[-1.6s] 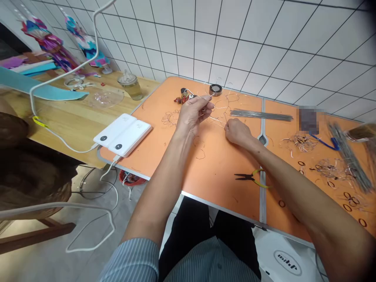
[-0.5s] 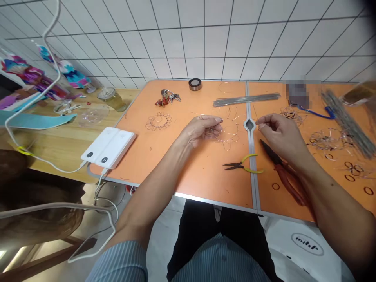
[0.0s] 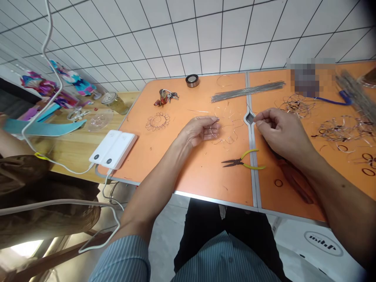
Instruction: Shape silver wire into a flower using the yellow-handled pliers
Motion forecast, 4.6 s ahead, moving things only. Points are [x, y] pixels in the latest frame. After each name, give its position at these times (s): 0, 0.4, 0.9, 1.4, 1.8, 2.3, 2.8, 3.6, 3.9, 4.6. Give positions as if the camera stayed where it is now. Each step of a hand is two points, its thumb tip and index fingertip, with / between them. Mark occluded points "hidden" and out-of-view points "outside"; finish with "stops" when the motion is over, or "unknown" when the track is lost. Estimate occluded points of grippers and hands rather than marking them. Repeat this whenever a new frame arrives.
silver wire flower frame: [224, 128] [217, 119] [226, 129] [229, 131] [230, 136] [226, 141] [229, 143] stops
short silver wire strand: [253, 116] [253, 115] [255, 116] [259, 123] [256, 113] [253, 122] [243, 121] [207, 106] [205, 107] [228, 109]
left hand: [218, 117]/[217, 121] [214, 106]/[211, 113] [221, 115]/[219, 120] [224, 116]/[224, 123] [226, 121]/[225, 128] [214, 125]/[212, 132] [247, 109]/[242, 112] [212, 98]/[207, 100] [210, 94]/[204, 100] [227, 102]/[223, 107]
right hand: [259, 124]/[253, 124] [259, 125]/[253, 123] [261, 122]/[257, 122] [267, 129]/[263, 132] [261, 121]/[258, 122] [259, 127]/[255, 130] [242, 131]/[241, 134] [279, 175]/[273, 175] [253, 163]/[257, 169] unknown

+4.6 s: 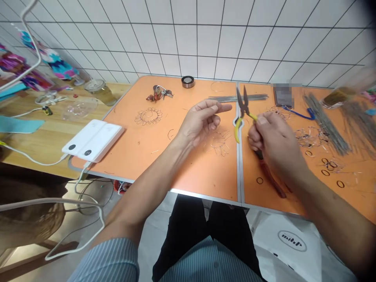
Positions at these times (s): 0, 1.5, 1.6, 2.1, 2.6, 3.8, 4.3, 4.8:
short silver wire strand: [222, 109] [227, 116] stops
left hand: [222, 102]/[218, 107] [232, 111]/[225, 115] [233, 110]/[225, 115] [233, 111]/[225, 116] [236, 110]/[224, 115] [233, 112]/[222, 118] stops

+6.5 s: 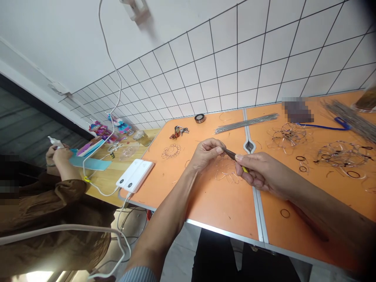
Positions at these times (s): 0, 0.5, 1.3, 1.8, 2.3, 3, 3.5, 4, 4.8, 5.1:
silver wire flower frame: [231, 170] [231, 170] [231, 170] [231, 170] [231, 170] [231, 170] [231, 170] [225, 168] [227, 158] [226, 155]
short silver wire strand: [224, 150] [227, 153] [227, 151] [229, 145] [221, 139] [228, 143] [238, 158] [229, 157] [241, 145] [239, 145]
yellow-handled pliers: [239, 159] [247, 148] [243, 149] [252, 142] [293, 167] [269, 171] stops
left hand: [226, 147]/[221, 150] [225, 140]/[221, 144] [226, 141]/[224, 143] [220, 136]/[215, 142] [215, 133]/[210, 139] [225, 141]/[225, 146] [215, 152]/[214, 155] [216, 154]/[212, 156] [224, 144]/[222, 148] [222, 144]/[220, 149]
right hand: [229, 156]/[238, 175] [233, 158]/[239, 158] [231, 157]/[234, 157] [244, 143]/[246, 147] [288, 166]/[296, 171] [230, 138]/[232, 140] [241, 163]/[239, 164] [236, 164]/[234, 167] [240, 148]/[240, 151] [238, 147]/[238, 150]

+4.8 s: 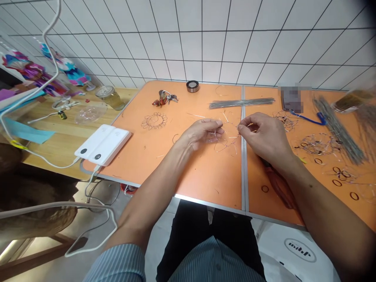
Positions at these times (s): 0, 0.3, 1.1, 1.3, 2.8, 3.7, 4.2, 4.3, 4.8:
silver wire flower frame: [225, 137] [224, 134] [227, 125] [230, 128] [227, 127] [229, 130] [228, 128] [229, 128] [231, 131]
short silver wire strand: [244, 125] [242, 124] [247, 118] [240, 126] [259, 100] [250, 114] [254, 108] [254, 108] [249, 113]
left hand: [227, 121]/[220, 126] [223, 121]/[219, 126] [218, 117]/[216, 120] [221, 119]/[220, 123] [216, 119]/[216, 121] [220, 120]/[219, 122] stops
right hand: [241, 128]/[240, 131] [240, 127]/[240, 130] [252, 114]/[259, 117] [246, 120]/[249, 124] [249, 113]/[253, 116] [242, 114]/[247, 119] [242, 114]/[247, 119] [242, 115]/[246, 120] [241, 116]/[241, 120]

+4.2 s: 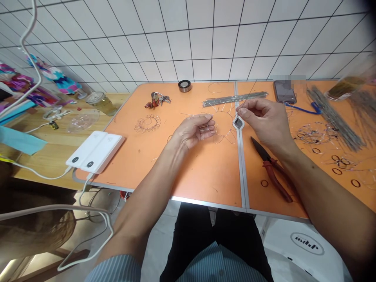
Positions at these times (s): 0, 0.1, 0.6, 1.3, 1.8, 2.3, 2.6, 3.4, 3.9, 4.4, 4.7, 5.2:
silver wire flower frame: [222, 123] [222, 123] [224, 126] [222, 123] [222, 128] [222, 128] [223, 128] [225, 132] [225, 134] [224, 134] [224, 137] [224, 139]
short silver wire strand: [246, 100] [245, 101] [241, 106] [266, 86] [244, 101] [240, 108] [238, 110] [235, 117] [232, 121] [229, 121] stops
left hand: [212, 115]/[210, 118] [212, 116]/[211, 118] [214, 116]/[213, 120] [214, 115]/[213, 119] [218, 115]/[216, 120] [221, 119]/[218, 123] [222, 119]/[219, 124] [227, 122]/[222, 127] [226, 124]/[222, 128] stops
right hand: [234, 107]/[240, 113] [234, 109]/[239, 114] [232, 110]/[233, 114] [250, 103]/[252, 104] [237, 116]/[240, 115] [234, 118]/[237, 117] [232, 119]/[235, 118] [233, 118]/[234, 119] [234, 122]/[231, 121] [232, 124]/[228, 123] stops

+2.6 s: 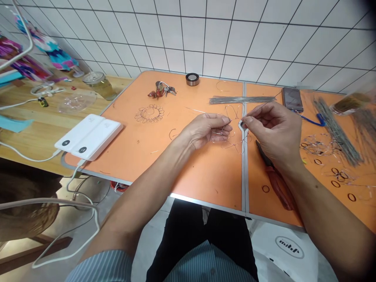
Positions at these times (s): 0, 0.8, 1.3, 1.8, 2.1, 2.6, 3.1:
silver wire flower frame: [231, 128] [234, 133] [233, 134] [232, 135] [232, 138] stops
short silver wire strand: [253, 111] [248, 118] [244, 122] [240, 122] [239, 122] [238, 122] [231, 122]
right hand: [244, 120]/[248, 120] [246, 119]/[247, 121] [245, 123]/[243, 122] [242, 125]/[239, 123] [242, 125]/[238, 123] [243, 123]/[240, 124] [238, 125]/[232, 122]

